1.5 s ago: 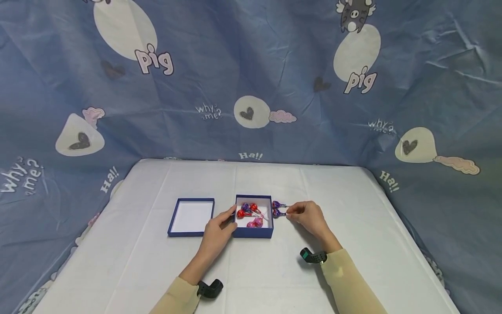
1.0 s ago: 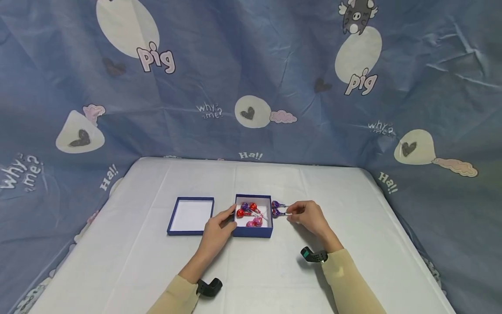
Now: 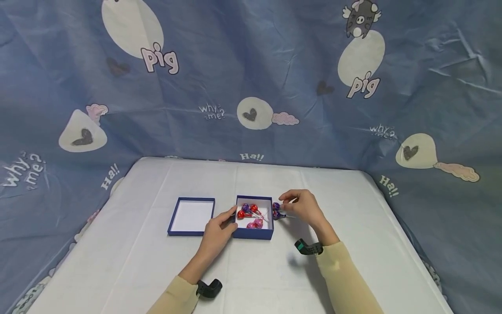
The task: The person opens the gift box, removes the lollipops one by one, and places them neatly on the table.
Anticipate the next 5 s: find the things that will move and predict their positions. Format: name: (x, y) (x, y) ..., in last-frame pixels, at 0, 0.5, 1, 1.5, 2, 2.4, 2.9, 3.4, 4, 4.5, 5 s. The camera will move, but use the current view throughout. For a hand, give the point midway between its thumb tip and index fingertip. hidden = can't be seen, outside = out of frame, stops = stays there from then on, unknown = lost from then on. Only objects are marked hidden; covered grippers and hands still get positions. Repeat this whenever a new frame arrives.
pink lollipop: (251, 226) (251, 226) (251, 226) (251, 226) (251, 226) (251, 226) (247, 228) (246, 222) (246, 214) stops
right hand: (276, 203) (264, 204) (253, 210) (247, 217) (247, 222) (248, 223) (246, 228) (246, 221) (245, 214) (247, 209) (249, 212)

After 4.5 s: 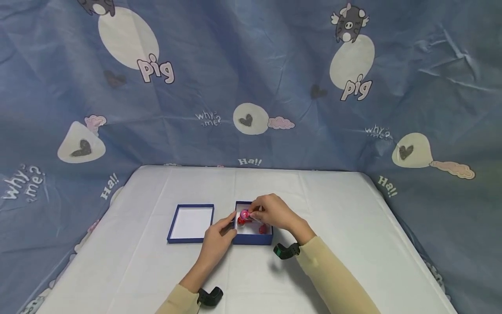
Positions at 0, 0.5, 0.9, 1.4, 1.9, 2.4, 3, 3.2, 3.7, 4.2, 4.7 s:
pink lollipop: (246, 215) (247, 218) (251, 214) (257, 212) (266, 209) (275, 210) (279, 217) (279, 219) (278, 227) stops
right hand: (245, 214) (247, 216) (251, 214) (257, 211) (265, 210) (274, 210) (280, 218) (280, 220) (277, 227) stops

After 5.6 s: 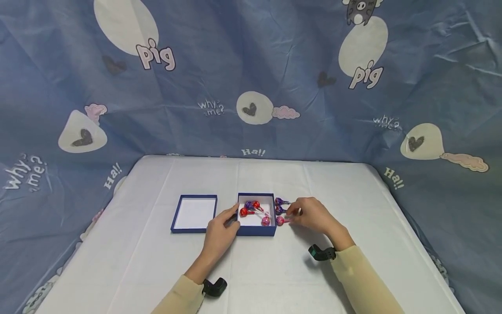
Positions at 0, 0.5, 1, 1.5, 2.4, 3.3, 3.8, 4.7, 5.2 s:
pink lollipop: (266, 221) (266, 221) (266, 221) (266, 221) (262, 223) (257, 220) (258, 210) (262, 195) (263, 194)
right hand: (283, 218) (285, 212) (270, 207) (260, 212) (257, 221) (253, 221) (252, 211) (257, 196) (257, 198)

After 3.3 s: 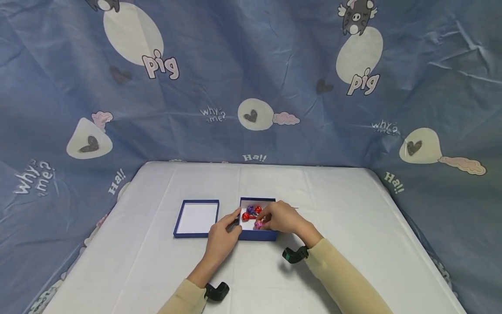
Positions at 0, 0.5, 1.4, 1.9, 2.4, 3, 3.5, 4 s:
pink lollipop: (259, 224) (259, 214) (263, 198) (264, 198) (267, 201) (272, 204) (279, 208) (281, 214)
right hand: (254, 225) (253, 215) (258, 199) (258, 202) (263, 204) (268, 206) (274, 210) (279, 215)

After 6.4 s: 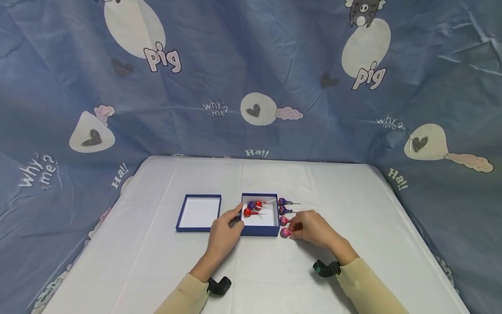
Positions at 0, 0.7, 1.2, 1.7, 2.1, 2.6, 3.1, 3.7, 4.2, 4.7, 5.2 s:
right hand: (285, 235) (286, 234) (287, 233) (289, 225) (284, 214) (272, 205) (261, 207) (256, 210) (256, 206) (258, 202) (259, 199)

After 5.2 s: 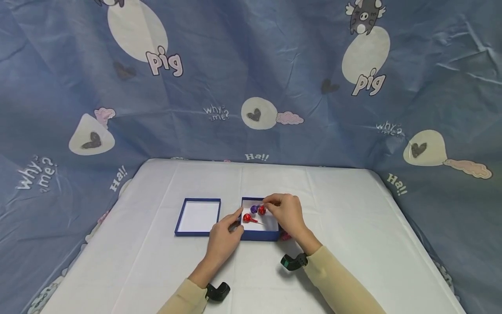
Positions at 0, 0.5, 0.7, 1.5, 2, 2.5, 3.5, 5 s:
purple lollipop: (254, 209) (257, 204) (260, 202) (274, 196) (285, 197) (291, 203) (289, 210) (288, 210)
right hand: (259, 203) (264, 198) (268, 195) (282, 190) (293, 190) (298, 195) (296, 203) (298, 211)

